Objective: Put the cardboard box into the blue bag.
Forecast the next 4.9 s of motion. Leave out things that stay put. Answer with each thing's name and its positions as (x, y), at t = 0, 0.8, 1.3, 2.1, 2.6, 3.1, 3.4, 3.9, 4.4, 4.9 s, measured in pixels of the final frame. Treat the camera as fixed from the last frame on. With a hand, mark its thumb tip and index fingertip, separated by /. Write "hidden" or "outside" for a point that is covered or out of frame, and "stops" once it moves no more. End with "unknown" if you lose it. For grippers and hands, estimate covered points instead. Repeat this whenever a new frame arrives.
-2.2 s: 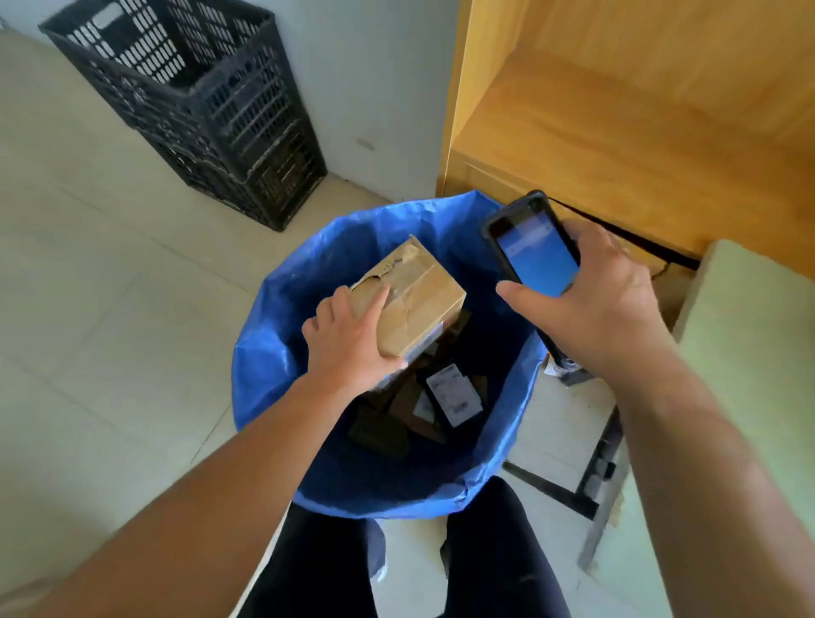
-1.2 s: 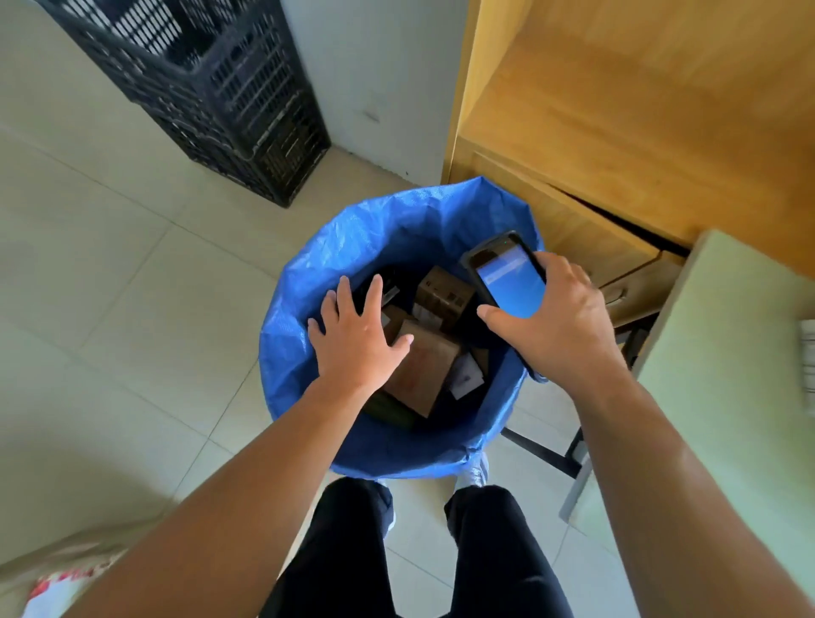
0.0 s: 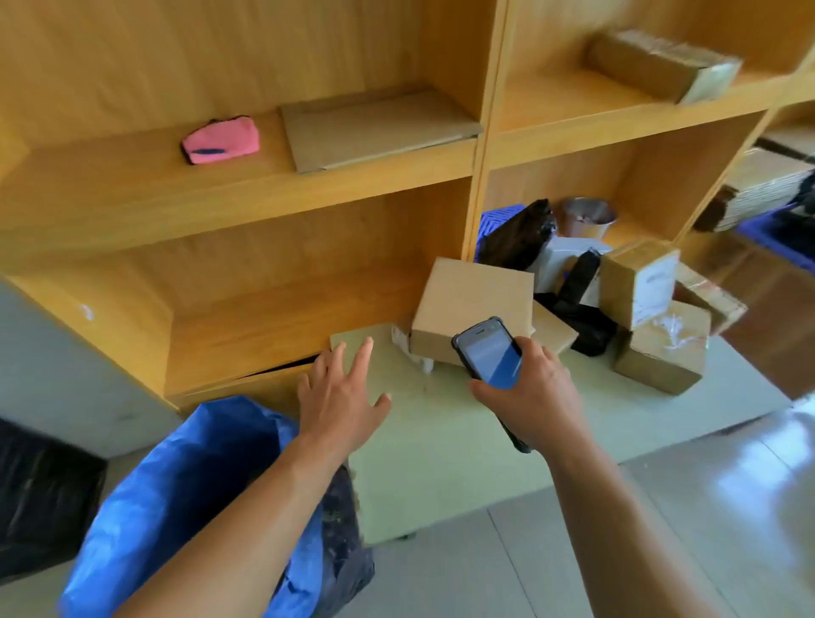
black handheld scanner: (492, 357) (620, 322) (635, 296) (630, 294) (639, 280) (643, 271) (646, 275) (659, 280) (643, 287) (639, 297)
large cardboard box with narrow side label: (471, 306) (471, 306) (471, 306) (496, 298) (532, 295) (537, 292) (566, 290) (542, 309) (549, 307) (556, 280)
left hand: (389, 389)/(363, 334) (543, 329)/(524, 288) (549, 360)/(537, 319) (556, 349)/(555, 330) (597, 289)/(588, 278) (596, 240)/(590, 238) (606, 217)/(605, 219) (575, 238)/(584, 237) (588, 295)/(585, 229) (582, 256)/(581, 196)
right hand: (472, 379)/(513, 342) (602, 335)/(642, 305) (624, 308)/(650, 284) (619, 307)/(647, 281) (625, 292)/(655, 267) (629, 285)/(659, 262) (633, 288)/(662, 266) (643, 293)/(675, 273) (631, 299)/(661, 278) (629, 307)/(655, 289)

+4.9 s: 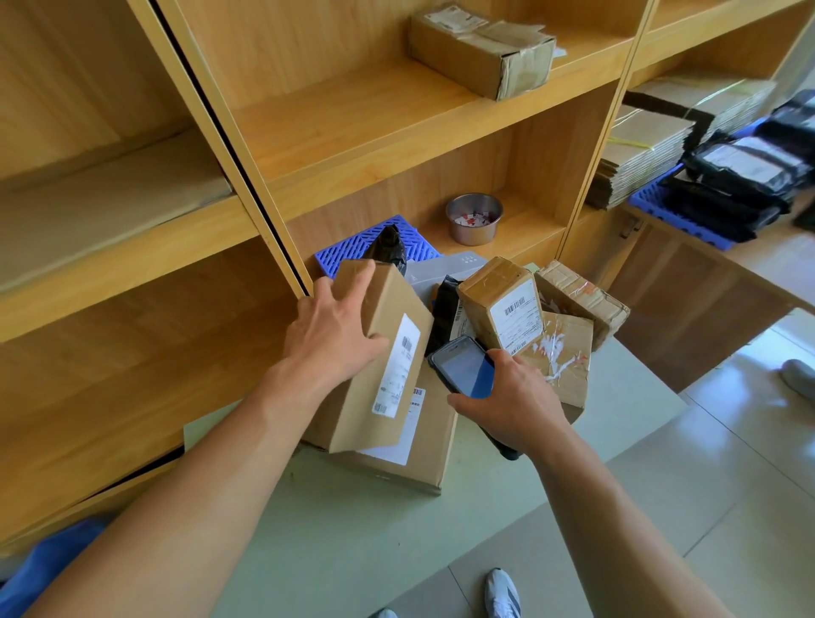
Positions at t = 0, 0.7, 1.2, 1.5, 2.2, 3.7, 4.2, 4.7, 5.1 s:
black handheld scanner: (465, 370) (461, 380) (460, 359) (434, 354) (154, 550) outside outside outside (59, 614)
large cardboard box with narrow side label: (371, 359) (358, 337) (362, 337) (343, 360) (63, 595) outside outside outside outside
left hand: (384, 334)/(367, 258) (360, 325)/(322, 240) (359, 324)/(312, 243) (333, 344)/(269, 272) outside outside outside outside outside
right hand: (447, 391)/(488, 350) (449, 402)/(482, 375) (444, 382)/(482, 332) (418, 382)/(447, 317) outside/(178, 517) outside outside outside/(66, 589) outside/(71, 578)

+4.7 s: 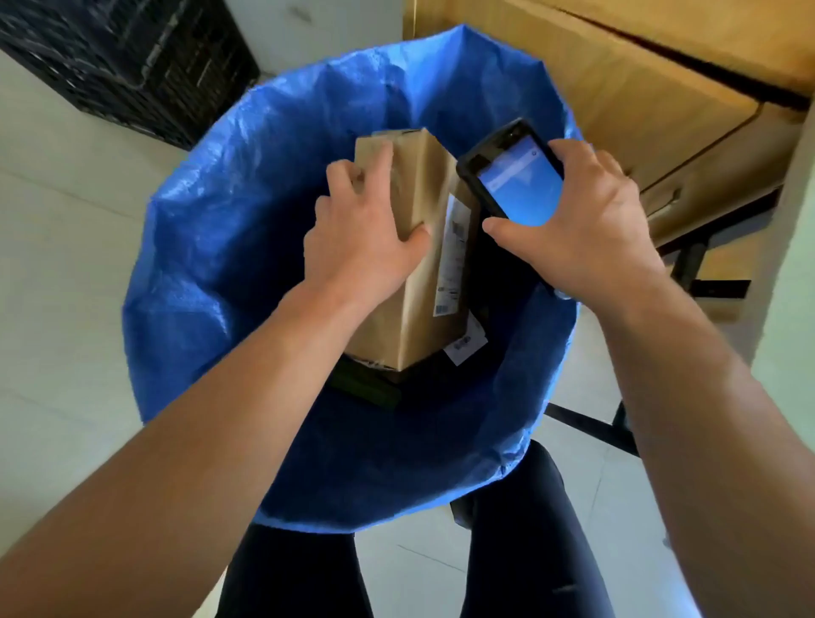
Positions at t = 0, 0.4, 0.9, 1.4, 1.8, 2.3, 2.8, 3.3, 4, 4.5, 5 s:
black handheld scanner: (517, 180) (540, 170) (582, 104) hidden hidden hidden hidden hidden outside outside hidden
large cardboard box with narrow side label: (410, 251) (457, 290) stops
left hand: (425, 227)/(388, 146) (435, 233)/(430, 152) (421, 167)/(394, 45) unknown
right hand: (487, 219)/(554, 142) (507, 207)/(581, 130) (534, 153)/(654, 28) unknown

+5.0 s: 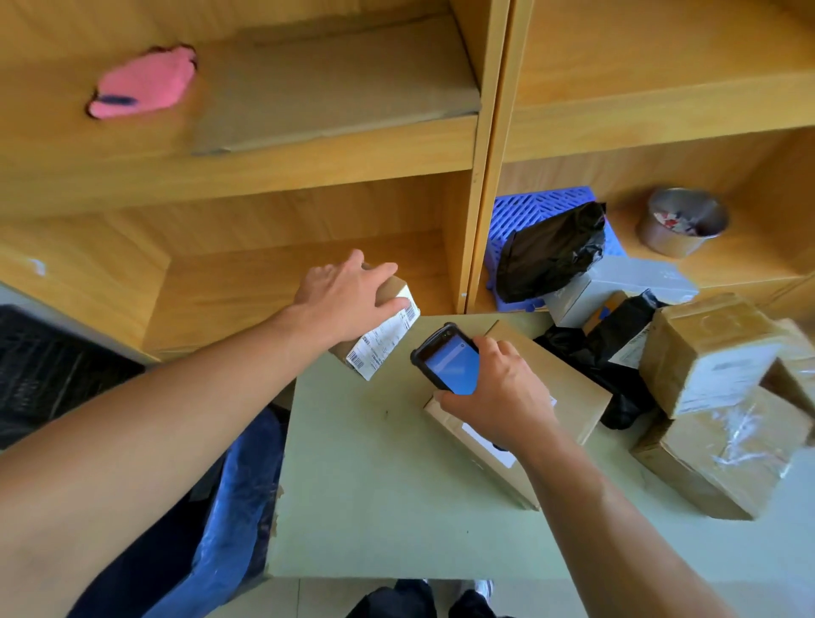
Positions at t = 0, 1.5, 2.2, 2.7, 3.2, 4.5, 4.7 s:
black handheld scanner: (451, 362) (222, 458) outside (90, 455) (162, 443) outside (40, 469)
small cardboard box with white label: (378, 327) (115, 487) outside (30, 542) (135, 491) (143, 484) (143, 484)
left hand: (408, 296)/(394, 263) (130, 453)/(80, 409) outside (48, 525)/(19, 505) (148, 484)/(130, 465) (1, 434)/(6, 382) (47, 435)/(60, 375)
right hand: (437, 388)/(471, 347) (202, 506)/(247, 415) outside/(29, 470) (71, 489)/(108, 425) (150, 467)/(174, 419) outside/(40, 411) (4, 512)/(80, 431)

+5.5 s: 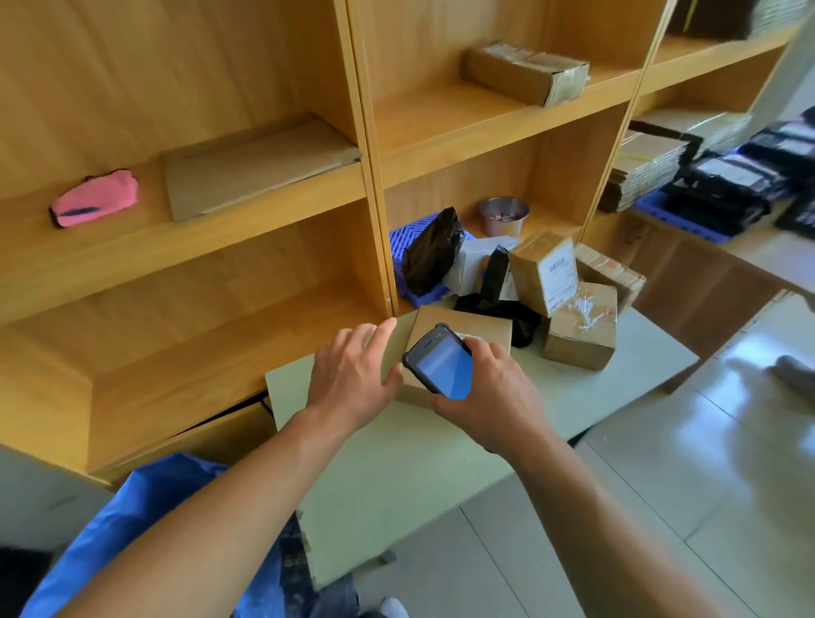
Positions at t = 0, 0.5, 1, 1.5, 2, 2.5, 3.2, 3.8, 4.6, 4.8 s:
black handheld scanner: (442, 364) (489, 340) (467, 367) (479, 373) (487, 371) (483, 374) (467, 371) (397, 401) (85, 525) (63, 550)
square cardboard box with top label: (461, 344) (461, 344) (461, 344) (461, 344) (462, 350) (444, 342) (419, 332) (331, 369) (1, 546) outside
left hand: (399, 364)/(386, 319) (424, 347)/(411, 313) (429, 389)/(419, 346) (431, 403)/(433, 353) (433, 394)/(431, 352) (414, 385)/(414, 345) (379, 380)/(384, 339) (309, 437)/(299, 393) outside outside
right hand: (429, 395)/(460, 341) (469, 358)/(509, 327) (455, 380)/(481, 361) (470, 384)/(491, 366) (479, 383)/(499, 364) (477, 391)/(496, 370) (459, 391)/(483, 371) (389, 430)/(414, 391) (59, 572)/(117, 489) (34, 593)/(93, 507)

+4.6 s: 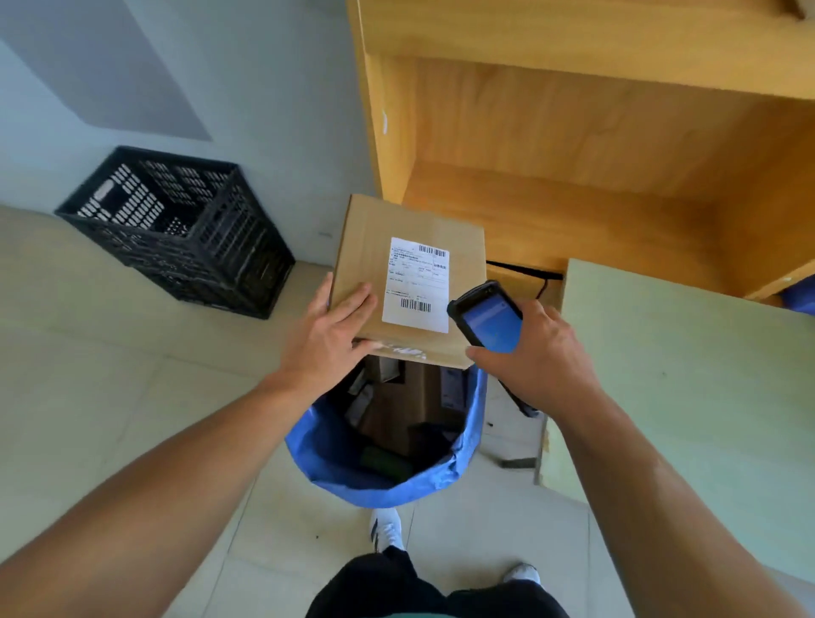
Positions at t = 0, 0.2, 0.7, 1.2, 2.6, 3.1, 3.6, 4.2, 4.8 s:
black handheld scanner: (490, 320) (451, 320) (424, 330) (429, 360) (643, 339) outside outside outside outside
square cardboard box with top label: (411, 280) (375, 301) (370, 352) (382, 395) (383, 437) hidden hidden hidden hidden
left hand: (376, 340)/(367, 299) (352, 361)/(343, 322) (361, 407)/(345, 375) (373, 430)/(354, 393) (461, 283)/(454, 246) outside outside outside outside
right hand: (470, 347)/(516, 305) (431, 342)/(475, 300) (414, 350)/(438, 314) (419, 379)/(442, 345) (608, 362)/(674, 329) outside outside outside outside

